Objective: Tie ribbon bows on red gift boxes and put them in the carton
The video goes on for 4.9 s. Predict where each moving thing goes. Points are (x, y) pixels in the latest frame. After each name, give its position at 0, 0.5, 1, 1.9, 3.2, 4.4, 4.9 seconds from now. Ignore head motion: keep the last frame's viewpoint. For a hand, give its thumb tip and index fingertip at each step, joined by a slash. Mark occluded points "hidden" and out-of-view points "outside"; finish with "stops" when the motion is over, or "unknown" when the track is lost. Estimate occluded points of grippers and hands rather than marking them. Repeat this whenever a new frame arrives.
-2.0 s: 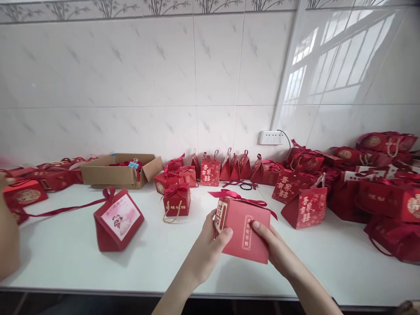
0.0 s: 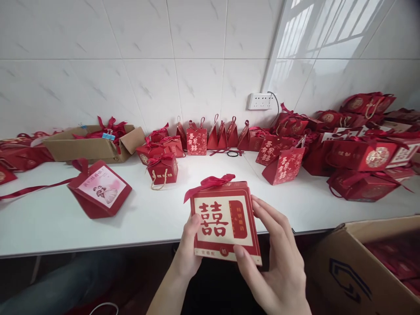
red gift box with cream double-happiness panel: (223, 220) (226, 238) (245, 247) (248, 229) (240, 225) (245, 214) (225, 158)
left hand: (201, 207)/(217, 205) (193, 211)/(218, 222) (213, 206)/(223, 219) (223, 205)/(228, 193) (216, 198)/(225, 193) (230, 224)/(213, 185) (206, 182)/(211, 182)
right hand: (240, 240)/(253, 202) (230, 277)/(243, 223) (267, 241)/(255, 210) (241, 244)/(277, 209) (235, 225)/(250, 200) (247, 210)/(256, 195) (222, 164)/(228, 154)

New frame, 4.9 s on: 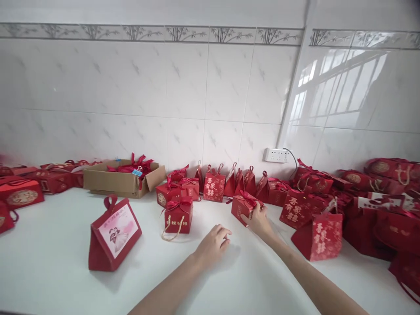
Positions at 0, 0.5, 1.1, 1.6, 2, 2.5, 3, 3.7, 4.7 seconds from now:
red gift box with cream double-happiness panel: (245, 208) (242, 202) (239, 194) stops
red gift box with ribbon and gold rope handles: (178, 215) (178, 215) (178, 215) (221, 224) (230, 225) (230, 224) (225, 238) (225, 232) (228, 250)
left hand: (227, 238)/(233, 239) (217, 243)/(230, 239) (227, 266)/(234, 273) (210, 208)/(210, 211) (223, 222)/(213, 235) (223, 221)/(215, 231) (206, 214)/(193, 220) (170, 194)/(162, 207) (216, 240)/(200, 238)

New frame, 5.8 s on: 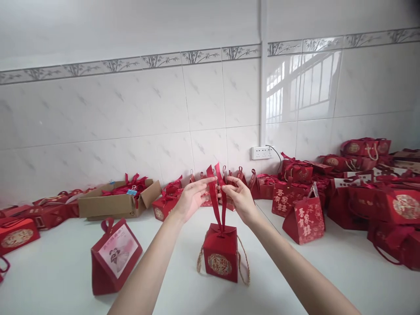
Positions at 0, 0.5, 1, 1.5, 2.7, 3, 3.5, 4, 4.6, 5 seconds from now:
red gift box with ribbon and gold rope handles: (221, 253) (224, 251) (228, 253) (234, 274) (238, 289) (239, 288) (240, 289) (241, 291) stops
left hand: (209, 184)/(217, 179) (185, 217)/(182, 216) (215, 239)/(206, 247) (211, 261)/(202, 277) (218, 272)/(221, 276) (228, 269)/(224, 275) (234, 252)/(232, 256) (230, 251)/(229, 253) (235, 259)/(240, 268) (233, 256)/(238, 273)
right hand: (221, 186)/(224, 180) (248, 212)/(256, 229) (239, 234)/(248, 249) (248, 253)/(261, 271) (238, 259)/(235, 264) (234, 258)/(234, 252) (238, 258)/(232, 265) (236, 257)/(233, 261) (238, 257)/(236, 259) (242, 257)/(238, 254)

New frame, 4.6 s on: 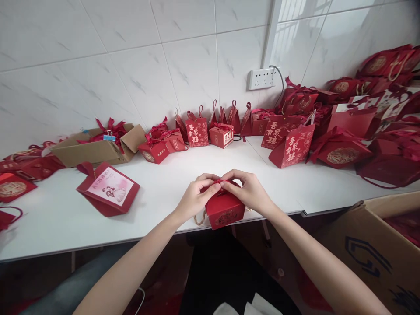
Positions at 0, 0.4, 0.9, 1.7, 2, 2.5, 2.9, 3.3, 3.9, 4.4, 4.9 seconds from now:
left hand: (220, 184)/(224, 190) (218, 182)/(222, 194) (214, 183)/(219, 197) (201, 198)/(203, 203) (206, 200)/(205, 205) (209, 196)/(204, 210) (207, 198)/(202, 212) (206, 199)/(200, 213) (206, 200)/(200, 215) (208, 202)/(203, 213) (208, 207)/(203, 215)
right hand: (222, 182)/(220, 185) (226, 182)/(222, 181) (225, 189)/(222, 191) (246, 188)/(234, 191) (244, 186)/(245, 191) (229, 190)/(238, 200) (235, 186)/(244, 201) (237, 187)/(246, 200) (241, 188)/(250, 201) (207, 194)/(210, 196) (204, 185)/(209, 191)

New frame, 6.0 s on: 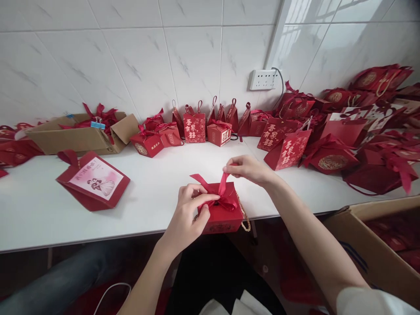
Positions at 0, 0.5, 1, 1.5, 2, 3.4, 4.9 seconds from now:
left hand: (204, 204)/(220, 198) (204, 203)/(221, 195) (204, 203)/(219, 196) (205, 203)/(217, 196) (203, 201)/(195, 216) (209, 211)/(195, 194) (211, 204)/(223, 198)
right hand: (220, 171)/(228, 175) (230, 201)/(237, 202) (234, 195)/(235, 197) (235, 191)/(247, 206) (234, 186)/(249, 208) (250, 183)/(233, 182) (234, 218)/(236, 245)

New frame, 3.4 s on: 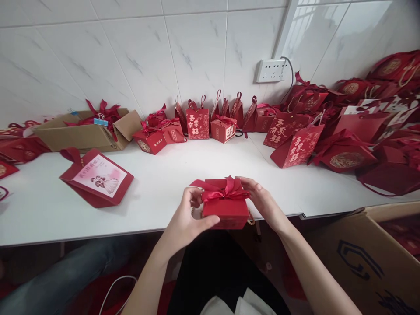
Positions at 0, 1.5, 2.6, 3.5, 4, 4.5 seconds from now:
red gift box with ribbon and gold rope handles: (225, 204) (221, 210) (220, 211) (219, 212) stops
left hand: (213, 211)/(198, 194) (215, 204)/(228, 198) (203, 196)/(201, 199) stops
right hand: (256, 183)/(238, 182) (239, 220)/(241, 248) (231, 184)/(234, 189) (232, 190)/(235, 193) stops

